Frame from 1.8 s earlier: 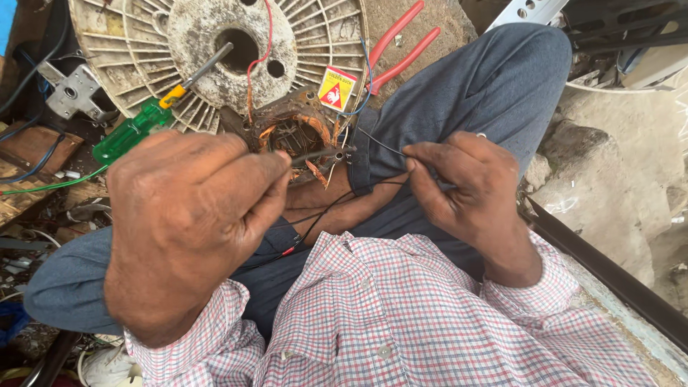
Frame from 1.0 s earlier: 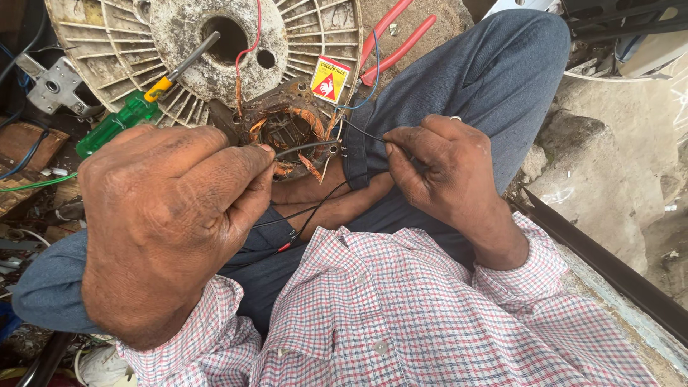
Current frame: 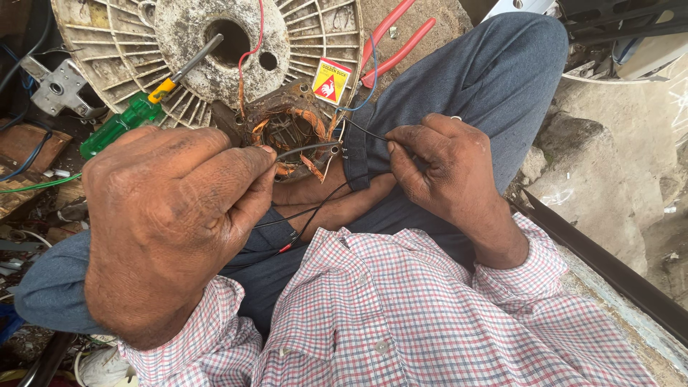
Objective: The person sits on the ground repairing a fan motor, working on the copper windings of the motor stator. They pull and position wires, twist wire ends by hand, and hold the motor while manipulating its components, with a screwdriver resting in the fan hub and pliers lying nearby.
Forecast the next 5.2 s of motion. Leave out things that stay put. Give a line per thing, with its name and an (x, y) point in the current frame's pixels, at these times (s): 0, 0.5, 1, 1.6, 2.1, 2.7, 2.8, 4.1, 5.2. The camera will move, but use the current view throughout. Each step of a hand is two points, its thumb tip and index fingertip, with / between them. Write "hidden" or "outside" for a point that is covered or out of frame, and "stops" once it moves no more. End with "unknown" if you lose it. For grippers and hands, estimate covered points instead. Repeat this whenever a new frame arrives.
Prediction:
black test lead wire: (301, 148) (280, 140) (234, 130) (336, 163) (394, 182) (516, 77) (509, 81) (505, 86) (501, 87)
black test lead wire: (369, 132) (391, 131) (375, 153) (430, 154) (402, 181) (522, 74) (515, 77) (510, 82) (508, 82)
left hand: (275, 170)/(260, 161) (253, 164)/(232, 152) (207, 151)/(188, 144) (222, 239)/(218, 223) (385, 212)/(379, 201) (230, 148)/(217, 104) (228, 127)/(198, 50) (316, 188)/(305, 183) (295, 163)/(285, 161)
right hand: (394, 151)/(392, 137) (414, 148)/(414, 134) (406, 169)/(408, 152) (437, 193)/(427, 185) (398, 203)/(381, 190) (500, 100)/(483, 103) (498, 95)/(480, 101) (496, 111)/(480, 111) (492, 111)/(475, 114)

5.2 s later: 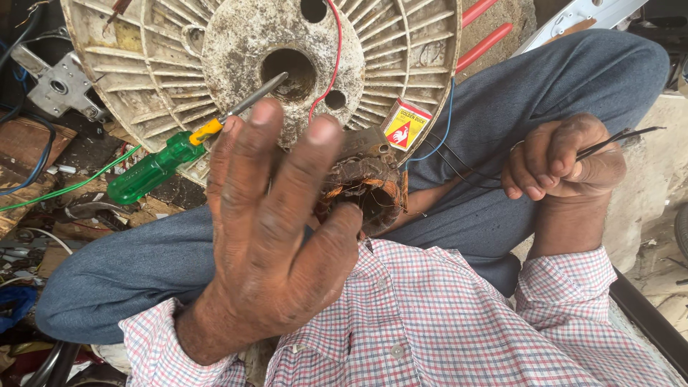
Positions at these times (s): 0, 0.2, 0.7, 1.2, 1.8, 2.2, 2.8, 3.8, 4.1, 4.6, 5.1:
left hand: (356, 213)/(345, 211) (364, 223)/(343, 208) (363, 224)/(340, 219) (359, 235)/(346, 229) (365, 244)/(335, 233) (354, 242)/(335, 236) (353, 245)/(327, 245) (350, 195)/(335, 204) (355, 211)/(339, 210) (348, 213)/(337, 212) (334, 201)/(335, 180)
right hand: (577, 166)/(560, 172) (576, 166)/(559, 172) (578, 169)/(560, 178) (572, 171)/(555, 179) (571, 172)/(554, 178) (572, 173)/(555, 180) (572, 173)/(556, 179) (571, 175)/(554, 180) stops

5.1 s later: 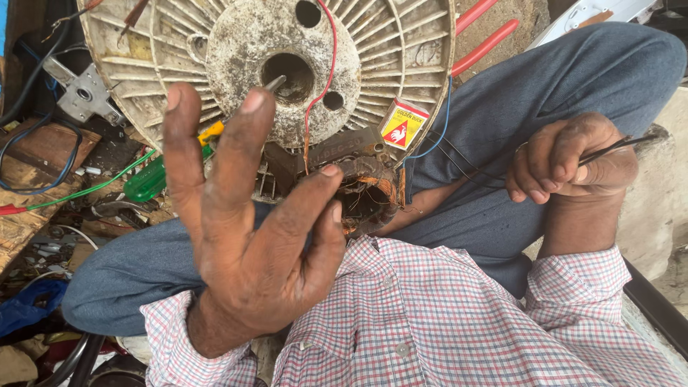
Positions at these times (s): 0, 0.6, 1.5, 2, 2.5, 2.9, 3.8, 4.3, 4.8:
motor stator with copper windings: (360, 181) (363, 182) (357, 184) (361, 183) (357, 183) (354, 175) stops
left hand: (336, 199)/(336, 178) (341, 195)/(336, 185) (350, 216)/(331, 214) (346, 198)/(339, 210) (340, 206)/(330, 219) (367, 228)/(373, 212) (384, 237)/(380, 226) (374, 235)/(378, 228) (364, 242)/(372, 240)

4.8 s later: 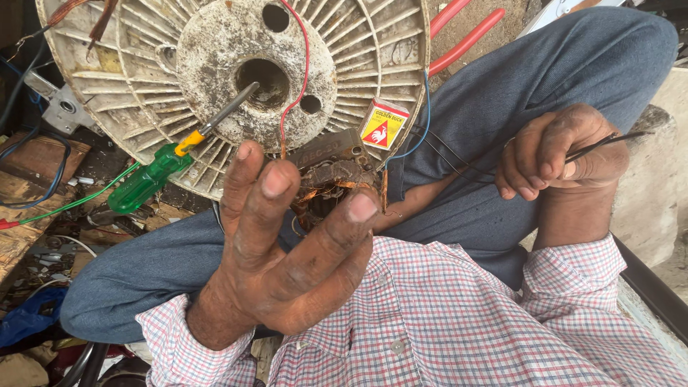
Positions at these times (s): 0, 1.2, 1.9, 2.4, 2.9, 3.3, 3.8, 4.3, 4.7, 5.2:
motor stator with copper windings: (335, 177) (337, 172) (346, 177) (333, 180) (336, 188) (341, 187) (345, 187) (351, 190) (344, 188) (338, 181)
left hand: (353, 242)/(360, 239) (358, 232)/(356, 228) (356, 226)/(349, 221) (346, 220)/(343, 219) (301, 219)/(287, 203) (323, 194)/(316, 181) (341, 189)/(339, 177) (351, 174)/(355, 161) (323, 170)/(327, 161) (332, 205)/(342, 198)

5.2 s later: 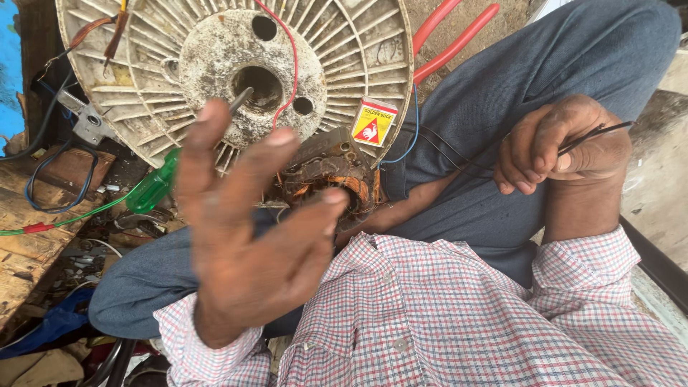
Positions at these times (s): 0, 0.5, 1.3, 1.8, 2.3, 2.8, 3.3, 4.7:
black test lead wire: (589, 137) (586, 140) (582, 143) (596, 145) (600, 145) (598, 141) (593, 139) (596, 124)
left hand: (330, 202)/(337, 193) (370, 208)/(365, 203) (299, 141)/(282, 102) (342, 214)/(324, 143) (350, 188)/(333, 154) (301, 175)/(278, 149) (297, 206)/(287, 194) (279, 165)/(222, 118)
right hand: (557, 163)/(542, 171) (559, 164)/(544, 174) (556, 169)/(539, 180) (570, 170)/(554, 177) (587, 160)/(559, 177) (570, 171)/(554, 175) (565, 168)/(548, 173) (569, 152)/(555, 155)

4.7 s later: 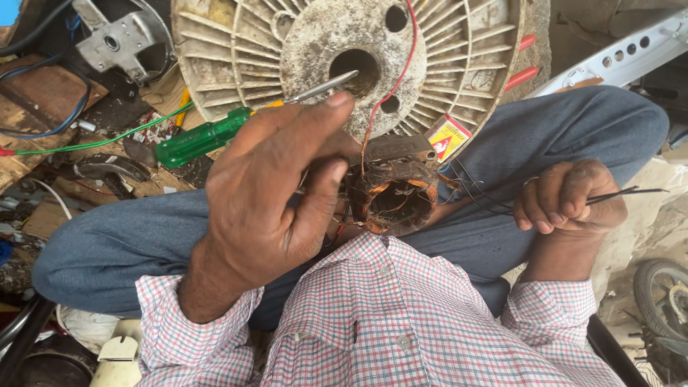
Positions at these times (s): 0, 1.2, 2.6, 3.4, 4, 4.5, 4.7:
left hand: (351, 160)/(346, 101) (385, 185)/(407, 136) (373, 170)/(388, 117) (365, 129)/(355, 62) (361, 101)/(341, 27) (349, 103)/(323, 33) (328, 114)/(297, 42)

